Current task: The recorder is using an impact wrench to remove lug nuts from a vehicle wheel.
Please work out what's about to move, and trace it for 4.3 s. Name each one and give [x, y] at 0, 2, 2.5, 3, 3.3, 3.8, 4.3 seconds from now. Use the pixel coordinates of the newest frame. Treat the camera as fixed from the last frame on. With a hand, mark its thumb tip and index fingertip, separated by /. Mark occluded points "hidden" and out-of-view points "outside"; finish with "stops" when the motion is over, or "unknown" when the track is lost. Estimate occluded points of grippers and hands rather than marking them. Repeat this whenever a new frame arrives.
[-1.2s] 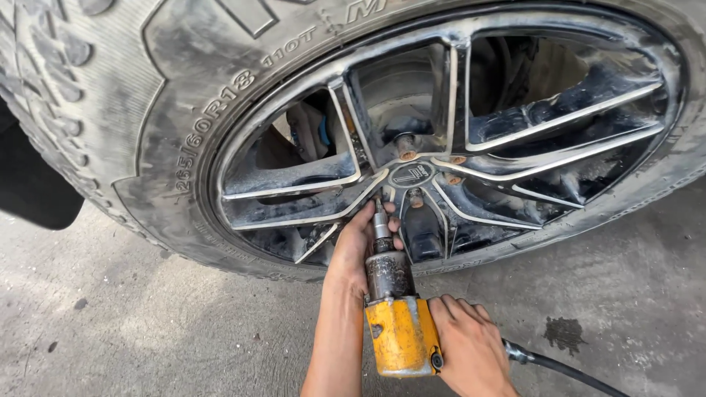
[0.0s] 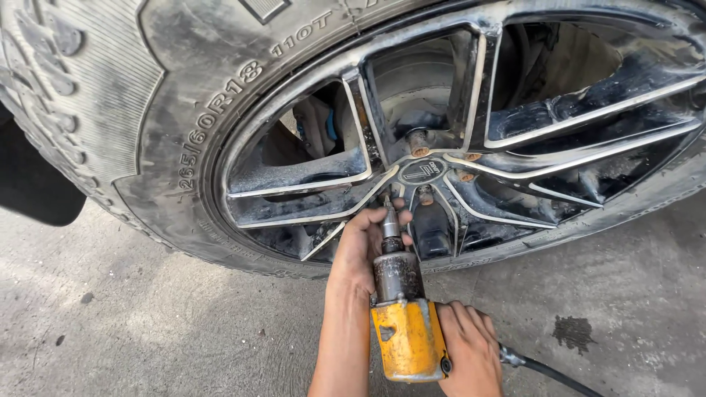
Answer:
yellow and black pneumatic impact wrench: [404, 311] [485, 300] [490, 293] [502, 290] [497, 284] [482, 294] [479, 295]
left hand: [380, 209]/[402, 204] [450, 173]/[476, 189] [448, 184]/[478, 194] [489, 179]/[491, 199] [491, 189]/[502, 191] [486, 187]/[497, 193] [495, 188]/[498, 195]

